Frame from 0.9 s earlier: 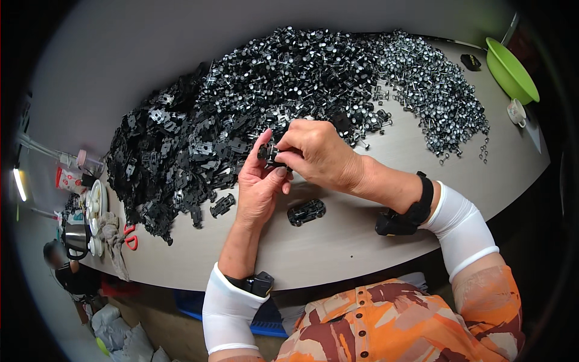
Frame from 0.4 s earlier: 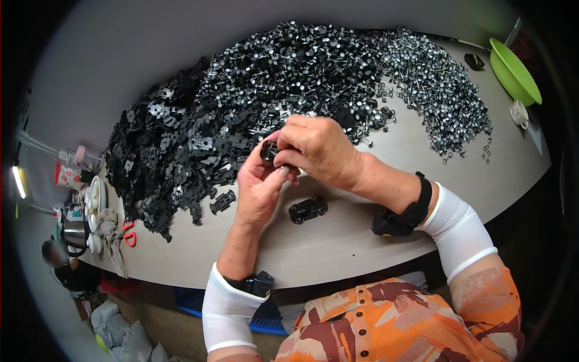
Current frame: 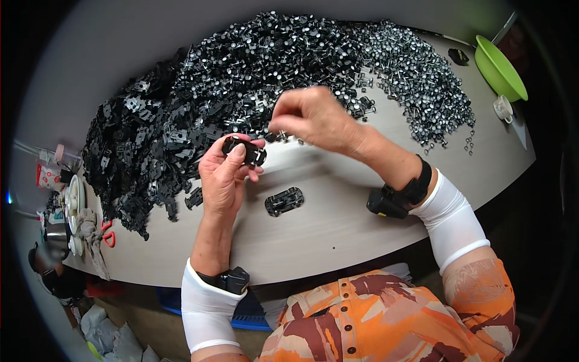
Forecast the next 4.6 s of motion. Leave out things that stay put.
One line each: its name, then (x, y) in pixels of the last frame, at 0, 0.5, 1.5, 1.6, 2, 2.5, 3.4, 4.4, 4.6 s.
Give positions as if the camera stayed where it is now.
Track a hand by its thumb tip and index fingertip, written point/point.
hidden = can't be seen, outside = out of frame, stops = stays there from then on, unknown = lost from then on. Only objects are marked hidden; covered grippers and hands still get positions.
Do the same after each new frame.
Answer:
black toy car chassis: (244, 151) (282, 191) stops
black toy car chassis: hidden hidden hidden hidden (222, 150) (250, 150) (241, 142) (262, 151) (262, 150)
small axle with wheels: hidden hidden (277, 137) (289, 126) (288, 130) (273, 129) (264, 148) stops
left hand: (240, 143)/(247, 137) (224, 133)/(226, 129) (217, 136)/(219, 134) (210, 142)/(211, 138) (220, 162)/(217, 147) (242, 155)/(246, 149) (237, 149)/(237, 120) (272, 159)/(272, 132) (268, 159)/(269, 129)
right hand: (273, 125)/(277, 122) (298, 122)/(300, 118) (285, 138)/(284, 132) (296, 128)/(296, 122) (294, 136)/(291, 128) (278, 128)/(275, 123) (275, 152)/(267, 143) (277, 158)/(282, 156) (276, 152)/(282, 151)

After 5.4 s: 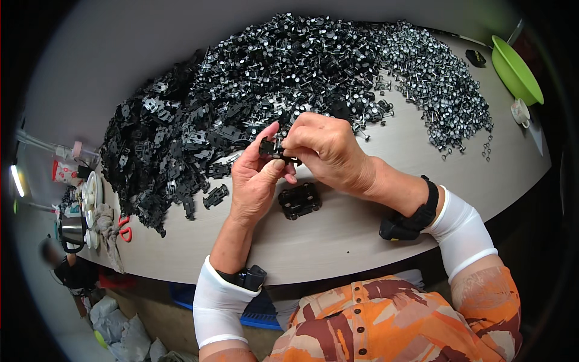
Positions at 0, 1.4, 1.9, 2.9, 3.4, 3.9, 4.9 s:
black toy car chassis: (275, 150) (271, 151) (277, 151) (302, 187) stops
black toy car chassis: hidden hidden hidden (269, 155) (271, 149) (273, 141) (247, 147)
left hand: (283, 160)/(276, 126) (264, 147)/(266, 141) (271, 149)/(265, 153) (254, 157)/(250, 147) (262, 158)/(259, 154) (250, 146)/(256, 141) (235, 139)/(243, 134)
right hand: (291, 150)/(293, 152) (371, 137)/(370, 134) (301, 147)/(287, 129) (300, 166)/(300, 154) (285, 145)/(280, 136) (286, 139)/(292, 136) (338, 119)/(337, 117)

